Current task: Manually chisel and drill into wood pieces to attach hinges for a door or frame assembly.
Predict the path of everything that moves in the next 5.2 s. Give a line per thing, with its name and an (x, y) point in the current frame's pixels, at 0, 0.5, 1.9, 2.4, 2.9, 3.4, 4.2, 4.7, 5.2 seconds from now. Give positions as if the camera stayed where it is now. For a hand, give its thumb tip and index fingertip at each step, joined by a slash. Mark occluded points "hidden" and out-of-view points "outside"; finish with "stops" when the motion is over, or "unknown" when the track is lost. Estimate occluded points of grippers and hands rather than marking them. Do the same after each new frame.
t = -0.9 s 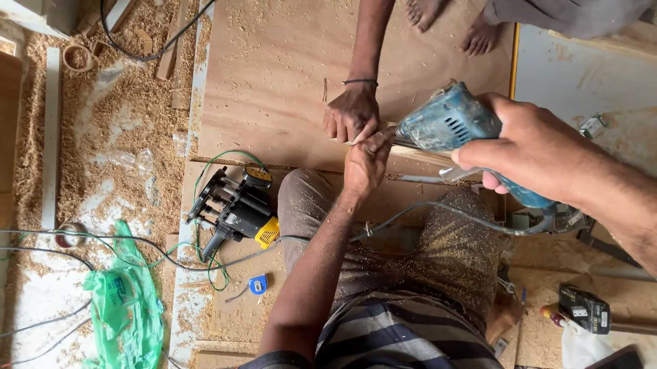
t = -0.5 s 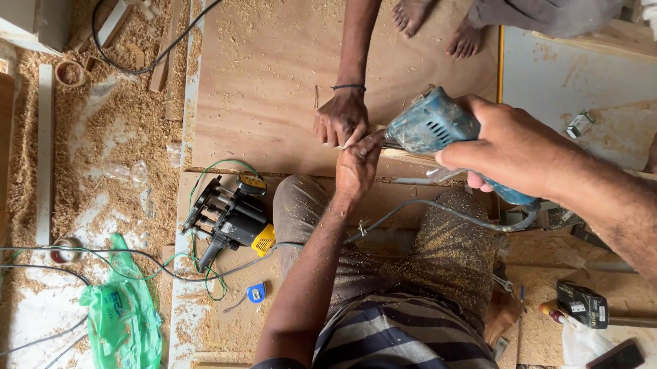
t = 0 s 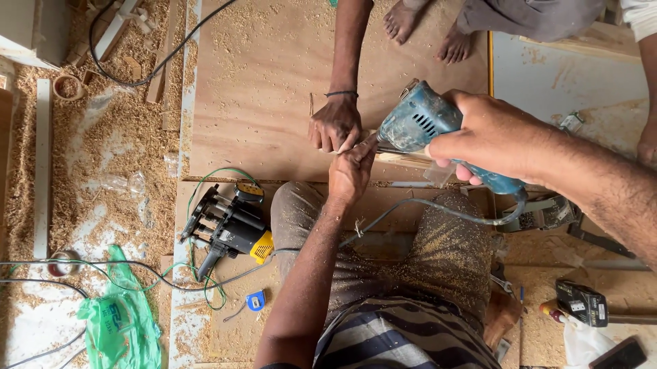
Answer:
teal corded electric drill: (426, 123) (420, 122) (477, 214) (473, 264) (480, 268) (477, 264) (473, 181) (474, 163) (469, 143)
left hand: (374, 149)/(376, 136) (378, 152)/(372, 121) (348, 200)/(353, 189) (371, 209)/(363, 214) (372, 205)/(378, 207) (386, 197)/(396, 209) (411, 161)/(410, 151) (410, 156)/(405, 143) (397, 155)/(400, 149)
right hand: (423, 151)/(440, 138) (427, 151)/(437, 131) (482, 243)/(478, 226) (485, 299)/(473, 268) (490, 304)/(474, 271) (486, 301)/(472, 267) (478, 215)/(473, 195) (487, 195)/(477, 173) (480, 176)/(474, 156)

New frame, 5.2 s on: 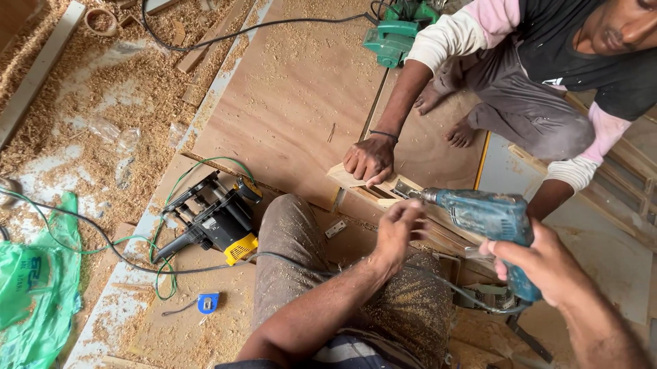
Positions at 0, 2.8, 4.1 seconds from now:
teal corded electric drill: (489, 217) (452, 331) hidden
left hand: (415, 207)/(415, 204) (408, 220)/(419, 195) (460, 298)/(461, 300)
right hand: (492, 248)/(488, 230) (448, 348)/(433, 334) unknown

